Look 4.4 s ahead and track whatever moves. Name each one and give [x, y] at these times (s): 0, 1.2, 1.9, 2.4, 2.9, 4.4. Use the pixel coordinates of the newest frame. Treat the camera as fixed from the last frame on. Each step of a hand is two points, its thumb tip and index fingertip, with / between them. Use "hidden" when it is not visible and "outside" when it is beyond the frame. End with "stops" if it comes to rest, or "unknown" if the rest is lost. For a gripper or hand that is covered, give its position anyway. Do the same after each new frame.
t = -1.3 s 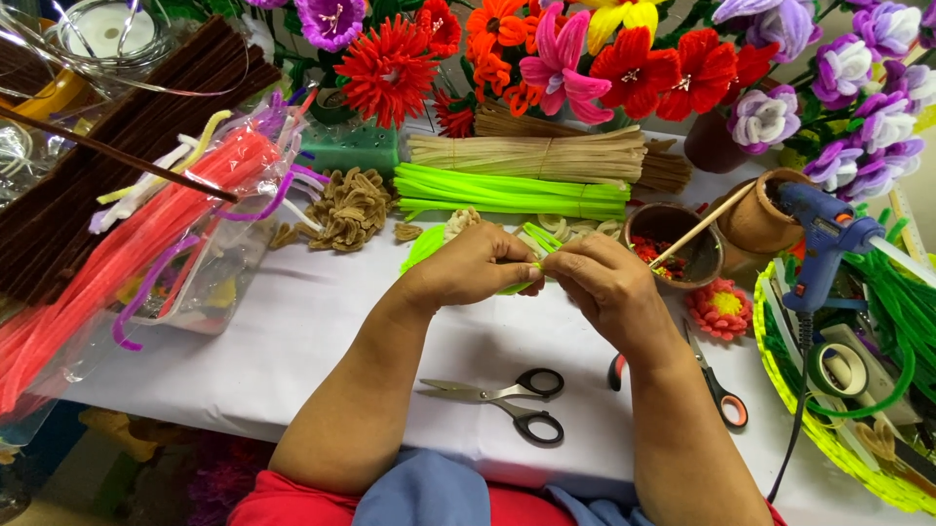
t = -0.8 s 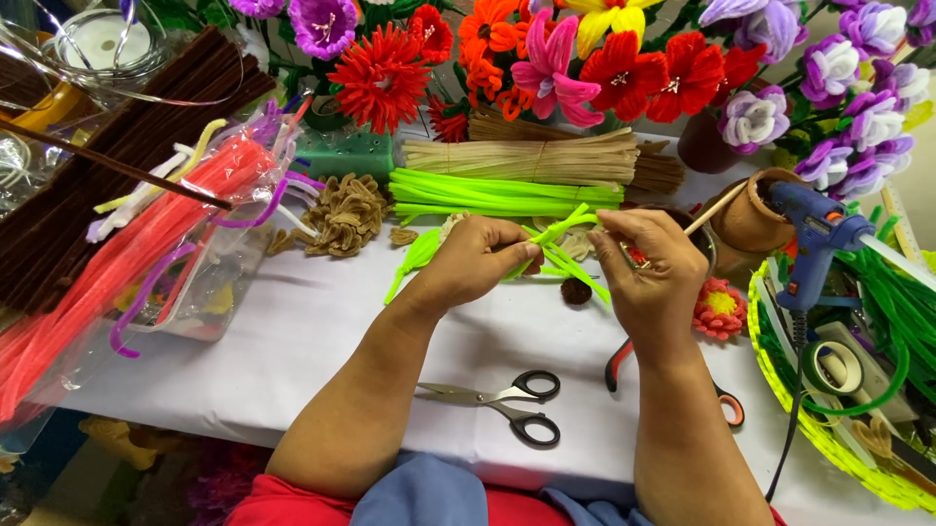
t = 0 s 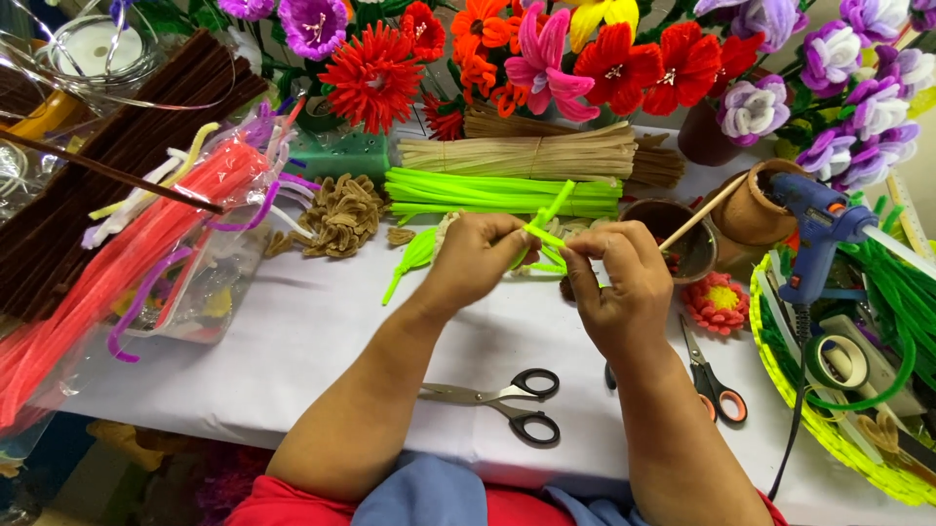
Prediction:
lime green pipe cleaner leaf: [535, 232] [512, 248] [525, 249] [522, 350] [507, 261] [533, 273]
left hand: [529, 236]/[541, 246] [504, 257]/[507, 264] [519, 254]/[523, 274] [518, 349]/[512, 370] [503, 246]/[515, 263] [540, 260]/[542, 283]
right hand: [562, 241]/[571, 244] [514, 277]/[522, 280] [526, 260]/[533, 270] [523, 344]/[526, 355] [520, 240]/[529, 249] [543, 262]/[549, 264]

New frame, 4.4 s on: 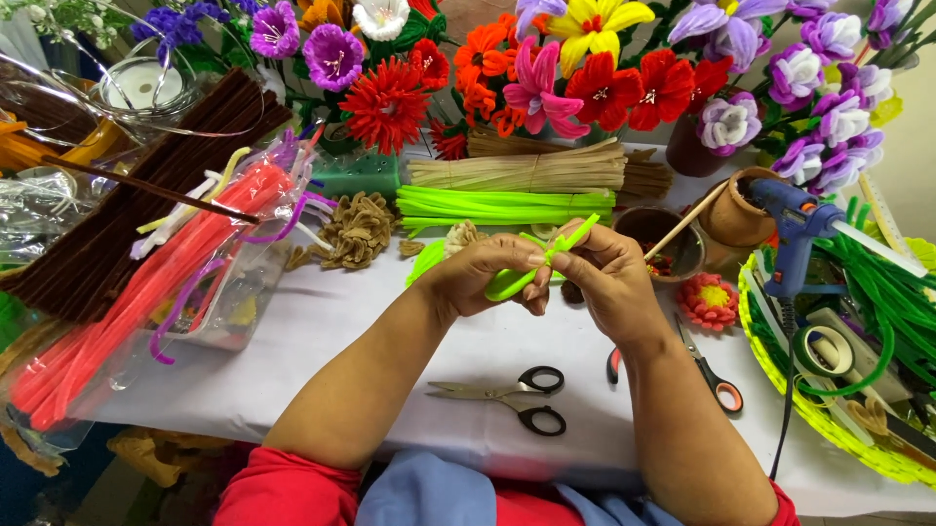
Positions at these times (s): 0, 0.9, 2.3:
lime green pipe cleaner leaf: [535, 267] [522, 201] [567, 223]
left hand: [541, 257]/[545, 278] [546, 214]/[535, 232] [559, 243]/[553, 253]
right hand: [544, 256]/[549, 257] [561, 228]/[553, 221] [555, 231]/[564, 234]

